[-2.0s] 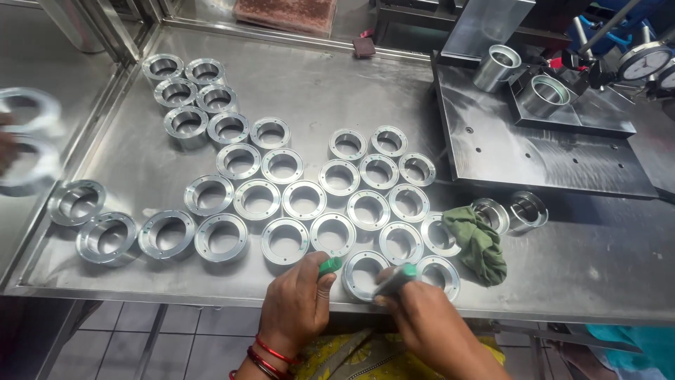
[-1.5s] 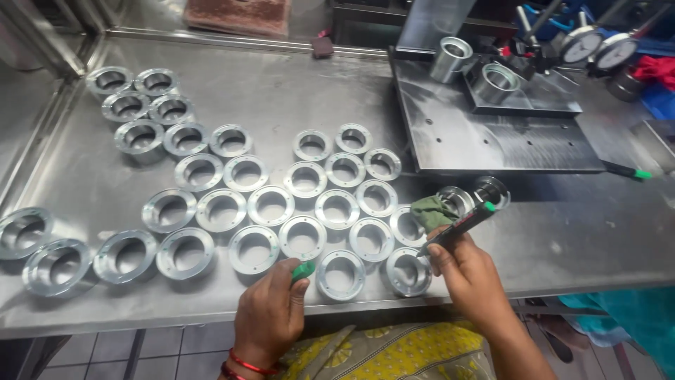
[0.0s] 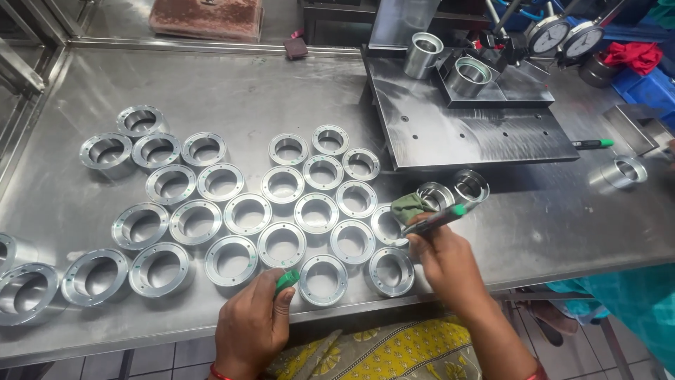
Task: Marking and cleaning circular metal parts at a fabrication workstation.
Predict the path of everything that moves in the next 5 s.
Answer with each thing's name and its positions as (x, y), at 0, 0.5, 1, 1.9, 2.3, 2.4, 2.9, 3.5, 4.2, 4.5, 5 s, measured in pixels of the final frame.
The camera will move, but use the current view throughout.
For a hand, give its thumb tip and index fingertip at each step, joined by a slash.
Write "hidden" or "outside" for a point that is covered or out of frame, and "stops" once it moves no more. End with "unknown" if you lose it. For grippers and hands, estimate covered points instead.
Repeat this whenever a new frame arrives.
black marker with green end: (432, 222) (477, 209) (409, 240) (427, 99) stops
green marker cap: (287, 279) (283, 276) (348, 272) (428, 129) stops
green cloth: (408, 209) (408, 209) (408, 209) (408, 209) (408, 209) (408, 209) (408, 209) (408, 209) (371, 194) (530, 233) (524, 260)
circular metal part: (433, 197) (433, 197) (433, 197) (433, 197) (433, 197) (433, 197) (433, 197) (433, 197) (433, 197) (433, 197) (436, 238)
bunch of circular metal parts: (312, 212) (312, 212) (312, 212) (312, 212) (320, 215) (321, 213) (298, 216) (205, 212) (168, 195) stops
left hand: (290, 285)/(284, 276) (287, 283)/(281, 272) (354, 282)/(346, 276) (281, 224)/(271, 175) (340, 181)/(361, 150) (348, 188)/(363, 160) (322, 201)/(329, 169) (237, 192)/(247, 152) (240, 160)/(264, 129) (389, 216)/(416, 210) (436, 255)/(431, 248)
right hand: (413, 237)/(411, 227) (437, 227)/(433, 220) (389, 262)/(376, 251) (421, 176)/(425, 158) (370, 313)/(401, 210) (360, 310)/(396, 207) (322, 313)/(371, 205) (243, 306)/(278, 185) (358, 231)/(351, 203) (516, 251)/(509, 231) (502, 261)/(500, 230)

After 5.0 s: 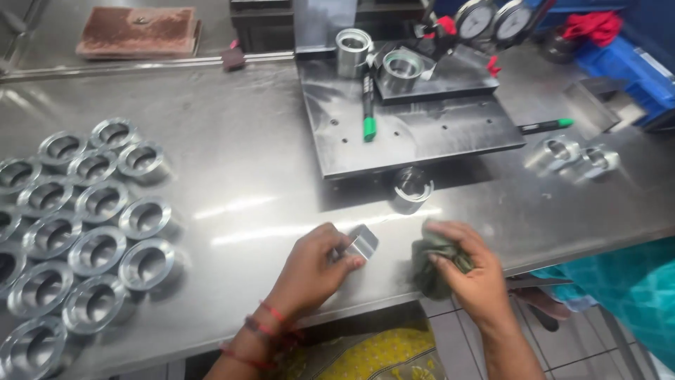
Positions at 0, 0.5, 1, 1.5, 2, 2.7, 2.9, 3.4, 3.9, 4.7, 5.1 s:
green cloth: (438, 264) (374, 278) (450, 375) (415, 352) (416, 257) (451, 291) (402, 347) (441, 285) (443, 242) (418, 281) (391, 309)
circular metal part: (359, 245) (371, 311) (398, 311) (370, 289) (333, 332) (359, 272) (384, 294) (372, 277) (334, 247) (291, 212) (291, 212)
circular metal part: (411, 189) (411, 189) (411, 189) (411, 189) (411, 189) (411, 189) (411, 189) (411, 189) (411, 189) (394, 300) (384, 310)
left hand: (360, 263)/(356, 256) (376, 346)/(373, 321) (373, 338)/(380, 327) (351, 302)/(363, 249) (293, 375)/(352, 292) (362, 306)/(365, 228) (412, 344)/(398, 264) (365, 258)/(387, 253) (341, 249)/(345, 211) (400, 331)/(379, 318) (394, 346)/(375, 322)
right hand: (432, 262)/(425, 229) (374, 305)/(348, 278) (425, 332)/(398, 300) (398, 336)/(399, 301) (424, 262)/(424, 214) (440, 279)/(432, 239) (385, 304)/(379, 271) (429, 241)/(473, 220) (428, 246)/(447, 210) (393, 299)/(377, 271) (382, 305)/(363, 276)

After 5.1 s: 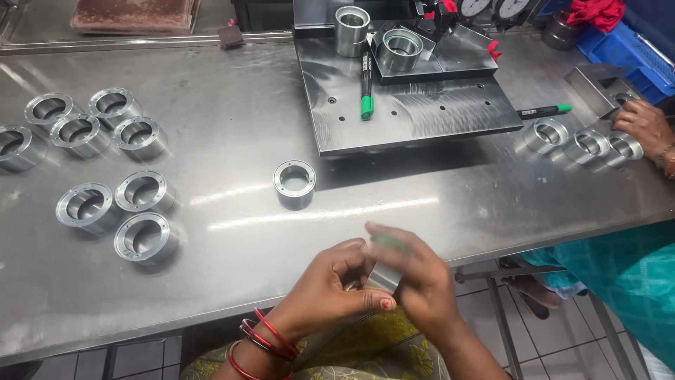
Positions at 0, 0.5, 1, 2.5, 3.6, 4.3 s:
black marker with green end: (366, 74) (366, 74) (366, 74) (406, 183) (341, 167) (383, 178)
green marker cap: (367, 107) (367, 107) (367, 107) (311, 287) (283, 284) (294, 289)
green cloth: (389, 244) (419, 307) (368, 250) (248, 265) stops
circular metal part: (383, 277) (400, 244) (326, 243) (291, 231) (291, 231) (300, 228)
left hand: (391, 306)/(374, 286) (363, 258)/(384, 222) (348, 253)/(323, 201) (303, 283)/(302, 313) (283, 295)/(276, 284) (285, 226)/(284, 201)
right hand: (381, 271)/(364, 242) (437, 285)/(425, 250) (416, 240)/(395, 205) (377, 195)/(372, 204) (316, 186)/(322, 182) (355, 190)/(354, 188)

